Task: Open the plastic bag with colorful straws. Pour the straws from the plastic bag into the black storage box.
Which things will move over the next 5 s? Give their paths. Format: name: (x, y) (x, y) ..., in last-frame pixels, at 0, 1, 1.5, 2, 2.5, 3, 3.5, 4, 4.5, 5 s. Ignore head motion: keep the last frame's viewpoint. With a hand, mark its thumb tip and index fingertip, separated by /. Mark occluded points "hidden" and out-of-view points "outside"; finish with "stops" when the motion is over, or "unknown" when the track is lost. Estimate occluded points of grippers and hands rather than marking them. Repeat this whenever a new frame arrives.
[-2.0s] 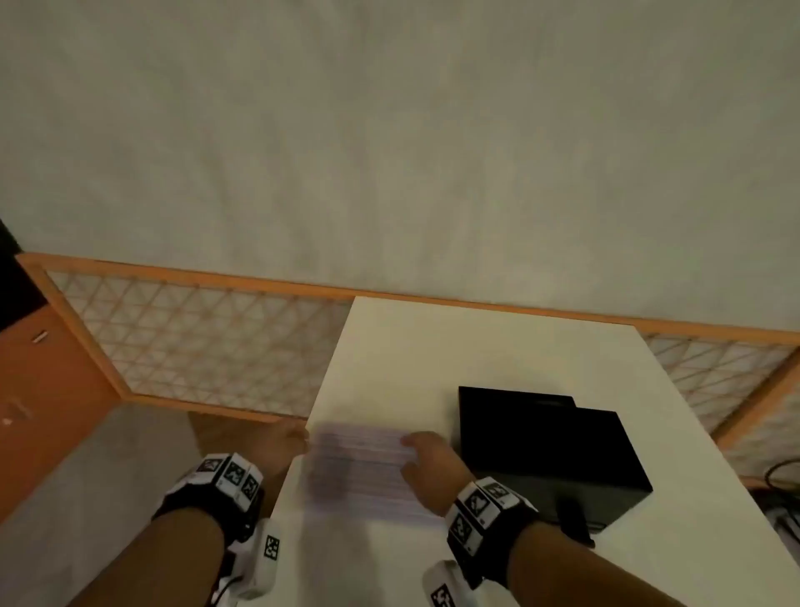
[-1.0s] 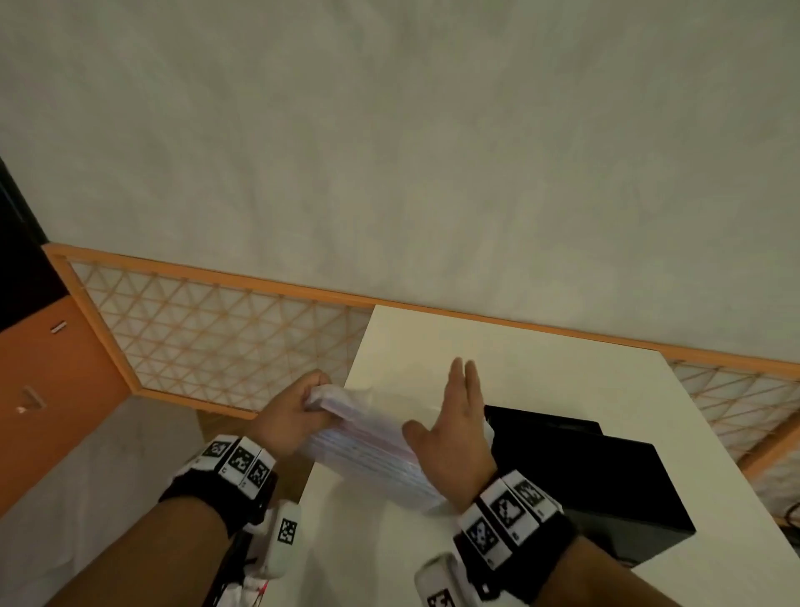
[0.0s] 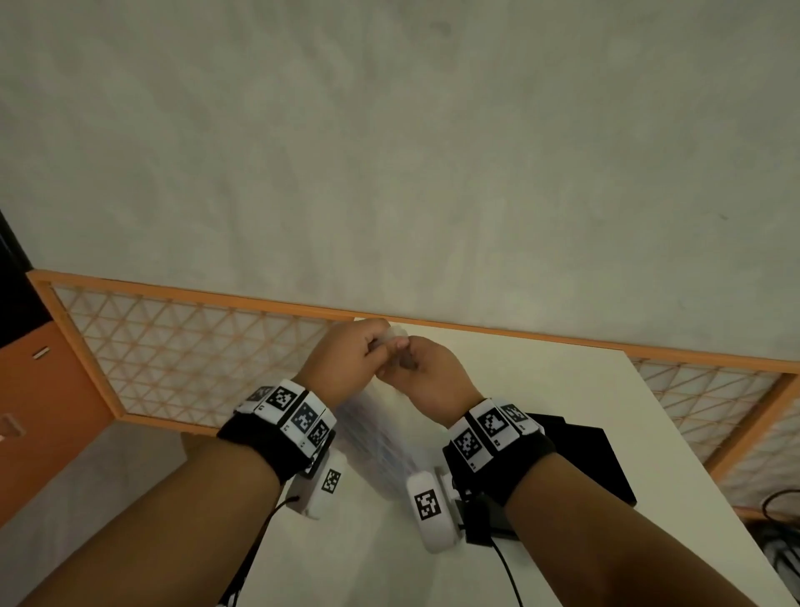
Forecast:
clear plastic bag: (378, 438) (380, 410) (379, 415) (407, 446) (403, 452) (404, 435) (415, 446) (419, 352) (517, 342) (556, 348)
bunch of colorful straws: (378, 446) (374, 437) (366, 430) (404, 452) (400, 458) (398, 441) (397, 461) (413, 368) (517, 342) (559, 338)
left hand: (405, 338)/(392, 357) (339, 313)/(344, 316) (366, 332)/(369, 333) (396, 335)/(383, 358) (381, 347)/(383, 340) (393, 361)/(388, 350) (391, 374)/(364, 376) (360, 300)/(365, 302) (473, 283)/(447, 299) (508, 313)/(483, 311)
right hand: (381, 366)/(387, 376) (459, 392)/(474, 416) (449, 378)/(441, 370) (387, 362)/(391, 372) (416, 353)/(423, 363) (430, 367)/(431, 374) (451, 411)/(441, 389) (495, 339)/(493, 343) (580, 331)/(569, 370) (599, 364)/(598, 398)

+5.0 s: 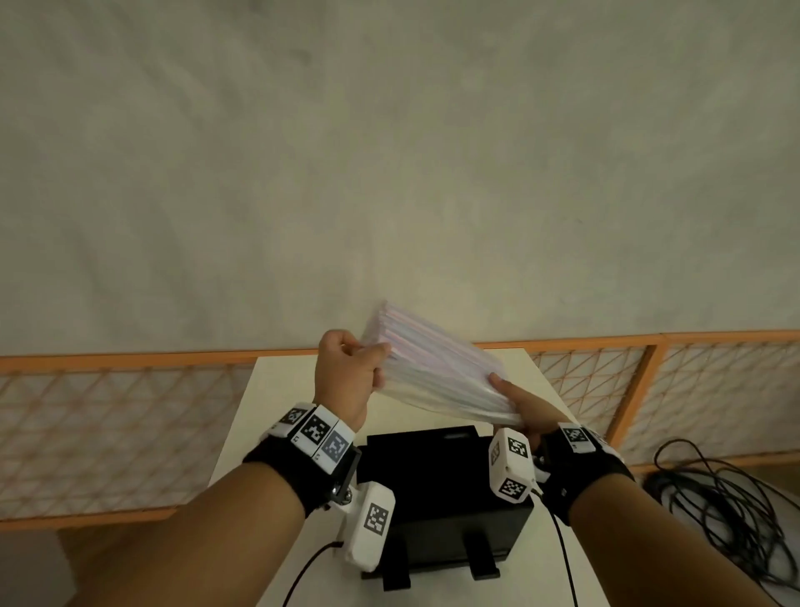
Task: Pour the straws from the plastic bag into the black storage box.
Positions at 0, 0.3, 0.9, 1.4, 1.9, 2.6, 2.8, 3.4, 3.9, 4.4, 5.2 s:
clear plastic bag: (440, 369) (456, 369) (448, 410) (454, 406) (449, 415) (447, 416) (448, 418) (446, 420) (446, 415) stops
bunch of colorful straws: (441, 359) (459, 354) (448, 398) (453, 398) (447, 387) (444, 404) (446, 409) (446, 433) (448, 434) (450, 453) (451, 463)
left hand: (388, 343)/(361, 345) (407, 357)/(410, 373) (414, 426)/(405, 410) (417, 424)/(409, 399) (405, 429)/(401, 404) (411, 430)/(401, 412) (404, 434)/(398, 415) (405, 425)/(399, 407) (406, 416)/(401, 396) (395, 444)/(392, 423) (390, 437)/(388, 416)
right hand: (481, 378)/(488, 409) (502, 376)/(502, 377) (495, 405)/(503, 388) (494, 396)/(499, 378) (485, 404)/(489, 384) (487, 401)/(497, 389) (484, 403)/(490, 385) (477, 391)/(484, 376) (479, 379)/(489, 373) (485, 379)/(492, 377) (492, 363)/(487, 371)

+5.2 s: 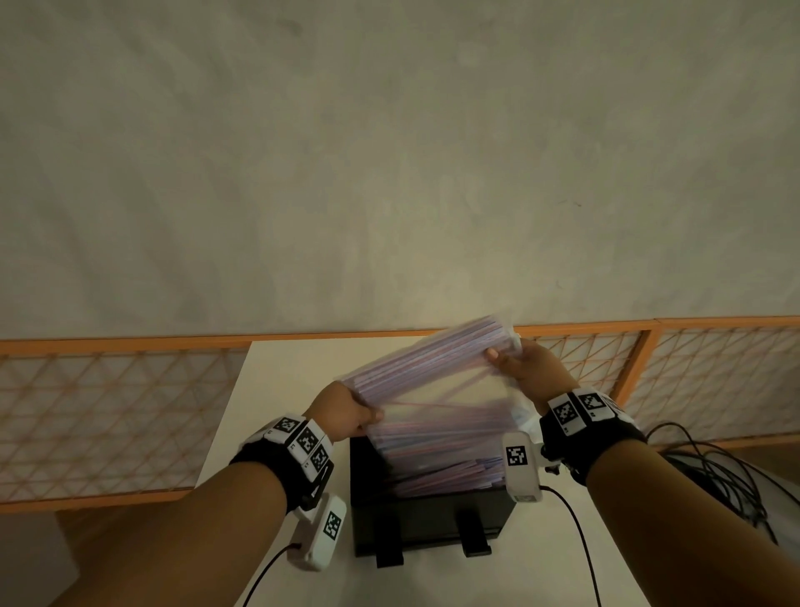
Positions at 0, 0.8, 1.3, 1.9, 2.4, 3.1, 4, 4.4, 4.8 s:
left hand: (383, 419)/(381, 399) (375, 384)/(376, 386) (382, 398)/(381, 391) (376, 415)/(375, 421) (372, 418)/(368, 424) (373, 414)/(373, 420) (379, 418)/(375, 401) (388, 450)/(384, 401) (390, 426)/(382, 412)
right hand: (486, 345)/(481, 354) (484, 345)/(482, 354) (487, 347)/(500, 360) (487, 331)/(486, 340) (488, 423)/(484, 377) (489, 389)/(496, 387) (481, 381)/(521, 396) (468, 384)/(482, 371) (480, 382)/(494, 381)

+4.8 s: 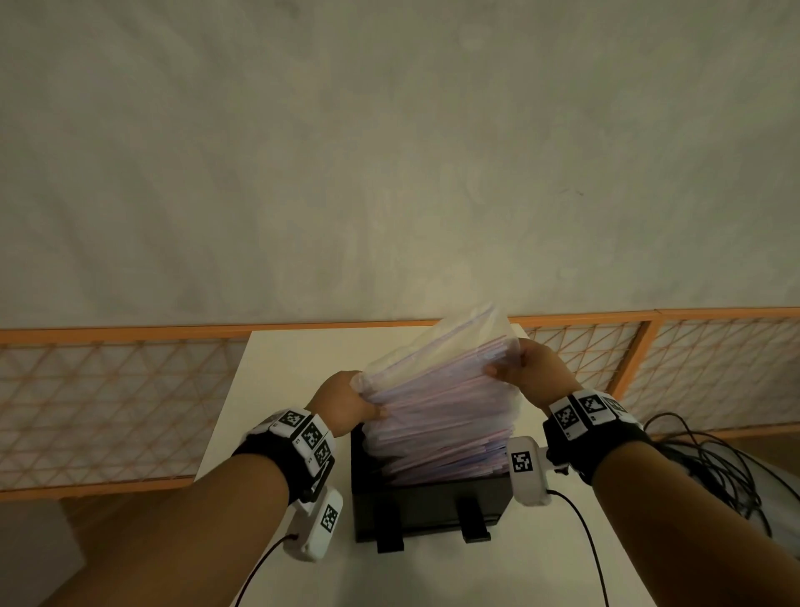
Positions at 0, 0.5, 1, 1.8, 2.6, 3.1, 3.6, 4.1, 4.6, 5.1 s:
clear plastic bag: (441, 383) (437, 391) (435, 384) (436, 384) (434, 379) (440, 374) (435, 373) (431, 370) (437, 378) (432, 381)
bunch of colorful straws: (442, 423) (440, 437) (438, 439) (434, 444) (432, 440) (438, 441) (440, 439) (438, 439) (438, 444) (438, 447)
left hand: (391, 415)/(383, 401) (398, 402)/(390, 391) (394, 377)/(388, 377) (375, 357)/(377, 356) (375, 354)/(358, 344) (354, 394)/(358, 401) (364, 418)/(365, 412) (364, 423)/(362, 403) (376, 434)/(370, 424) (368, 432)/(362, 430)
right hand: (481, 371)/(495, 370) (477, 360)/(485, 361) (481, 354)/(486, 337) (489, 334)/(500, 336) (469, 355)/(479, 341) (507, 314)/(492, 336) (490, 363)/(501, 382) (480, 353)/(486, 374) (487, 395)/(490, 398) (483, 404)/(482, 399)

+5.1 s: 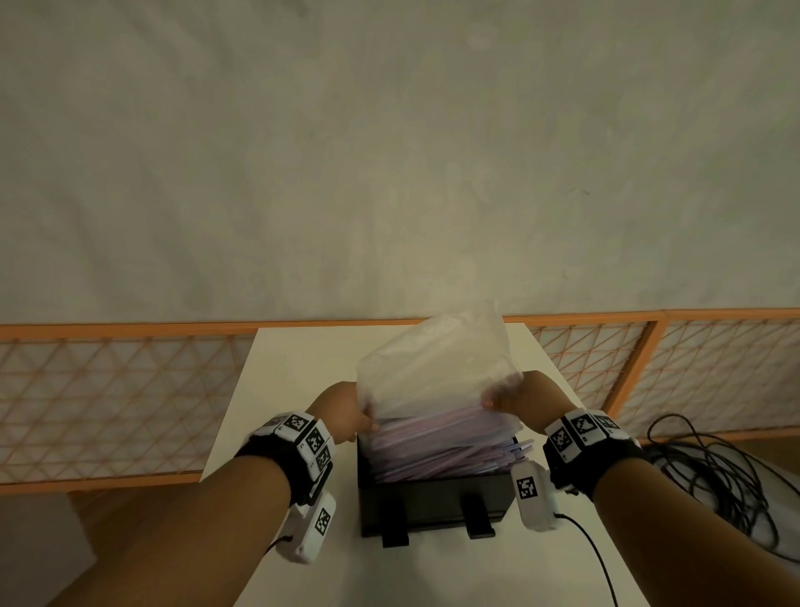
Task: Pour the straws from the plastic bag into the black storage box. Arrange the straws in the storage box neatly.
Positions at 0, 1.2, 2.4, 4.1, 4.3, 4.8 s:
clear plastic bag: (438, 378) (432, 345) hidden hidden hidden hidden
bunch of colorful straws: (444, 443) (438, 445) (427, 442) (470, 433) (465, 433) (462, 436)
black storage box: (435, 484) (435, 484) (435, 484) (435, 470) (435, 468) (429, 455)
left hand: (374, 427)/(368, 426) (370, 389)/(361, 372) (347, 445)/(337, 437) (413, 454)/(406, 431) (404, 467)/(403, 432) (392, 458)/(395, 429)
right hand: (488, 401)/(487, 396) (492, 350)/(499, 353) (466, 475)/(448, 411) (433, 478)/(429, 476) (430, 489)/(433, 489) (414, 488)/(414, 485)

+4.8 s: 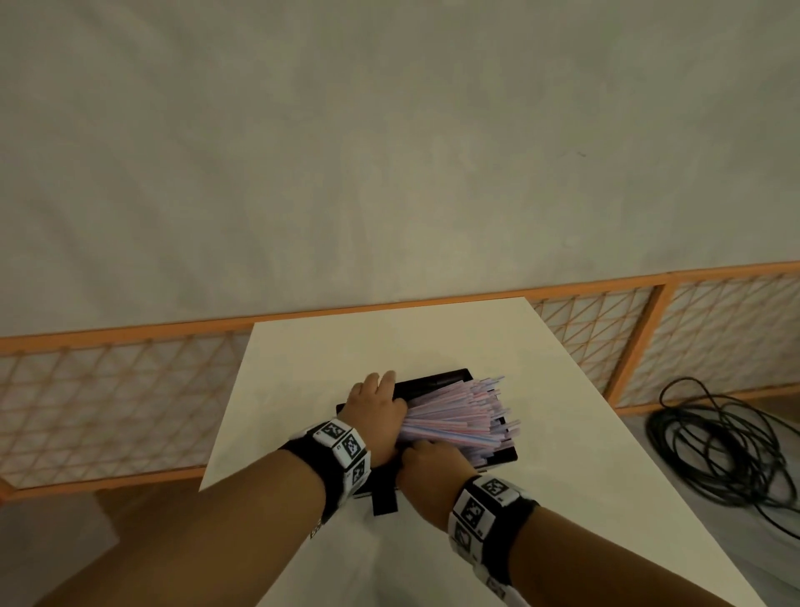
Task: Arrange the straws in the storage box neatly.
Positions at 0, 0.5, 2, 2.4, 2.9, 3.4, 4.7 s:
black storage box: (422, 441) (429, 443) (427, 452) (427, 459) stops
left hand: (386, 446)/(389, 417) (390, 439)/(398, 408) (390, 440)/(394, 414) (386, 444)/(384, 426) (380, 446)/(384, 421) (376, 438)/(385, 424) (406, 458)/(417, 423)
right hand: (408, 475)/(409, 471) (412, 476)/(402, 457) (415, 479)/(408, 472) (420, 482)/(415, 465) (426, 492)/(411, 465) (404, 510)/(381, 464) (412, 478)/(410, 475)

